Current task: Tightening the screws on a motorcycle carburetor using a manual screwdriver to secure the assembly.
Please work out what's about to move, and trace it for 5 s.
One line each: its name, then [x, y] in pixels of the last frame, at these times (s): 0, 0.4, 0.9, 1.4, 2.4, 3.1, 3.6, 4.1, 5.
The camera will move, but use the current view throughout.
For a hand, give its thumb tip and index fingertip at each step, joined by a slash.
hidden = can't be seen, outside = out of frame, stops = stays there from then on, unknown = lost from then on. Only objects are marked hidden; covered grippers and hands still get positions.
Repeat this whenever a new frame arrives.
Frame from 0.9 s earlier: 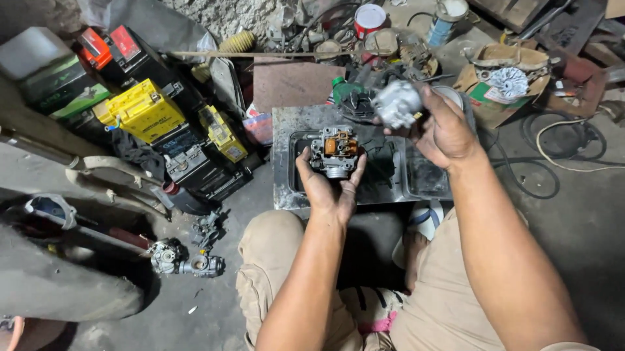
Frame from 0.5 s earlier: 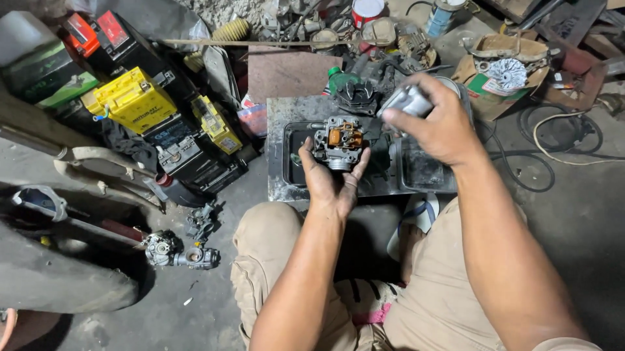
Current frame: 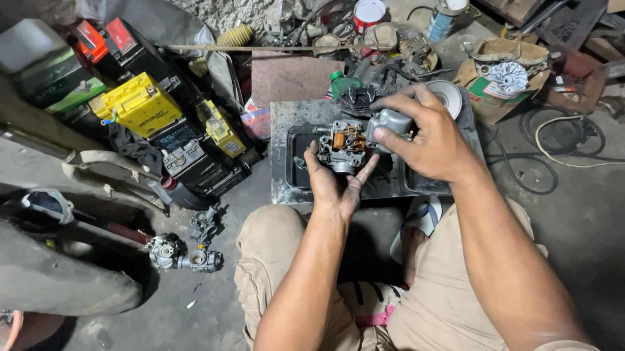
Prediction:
metal carburetor body: [344, 146] [344, 146] [341, 147] [340, 146] [337, 143] [329, 140] [335, 142] [343, 145] [356, 126]
silver carburetor float bowl: [390, 127] [384, 122] [367, 139] [366, 137] [388, 112] [370, 136] [359, 139] [359, 139] [383, 121]
left hand: [315, 136]/[339, 133] [316, 136]/[339, 133] [322, 134]/[346, 136] [321, 136]/[343, 139] [307, 140]/[323, 129] [311, 135]/[296, 157] [319, 132]/[322, 136] [324, 135]/[350, 136] [323, 128]/[332, 124]
right hand: [375, 133]/[377, 106] [374, 144]/[378, 96] [367, 157]/[367, 110] [366, 154]/[366, 115] [391, 105]/[385, 87] [359, 135]/[373, 116] [363, 143]/[366, 110] [348, 159]/[365, 117] [375, 142]/[398, 105]

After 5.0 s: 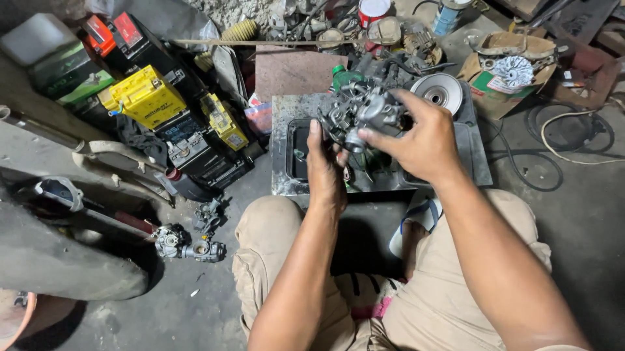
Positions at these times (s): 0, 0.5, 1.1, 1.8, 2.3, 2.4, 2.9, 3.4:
metal carburetor body: [350, 118] [362, 98] [343, 105] [350, 109] [348, 111] [351, 110] [365, 112] [361, 112]
silver carburetor float bowl: [376, 112] [376, 99] [353, 104] [360, 111] [358, 111] [361, 111] [373, 118] [369, 119]
left hand: [316, 119]/[328, 116] [403, 93]/[366, 99] [354, 98]/[332, 120] [358, 113]/[335, 124] [359, 113]/[335, 123] [361, 115]/[336, 124] [390, 117]/[354, 118] [379, 119]/[351, 111]
right hand: [368, 134]/[390, 97] [377, 138]/[394, 91] [408, 164]/[413, 154] [405, 140]/[409, 144] [401, 138]/[401, 138] [411, 148]/[409, 135] [390, 97]/[399, 82] [385, 100]/[394, 89]

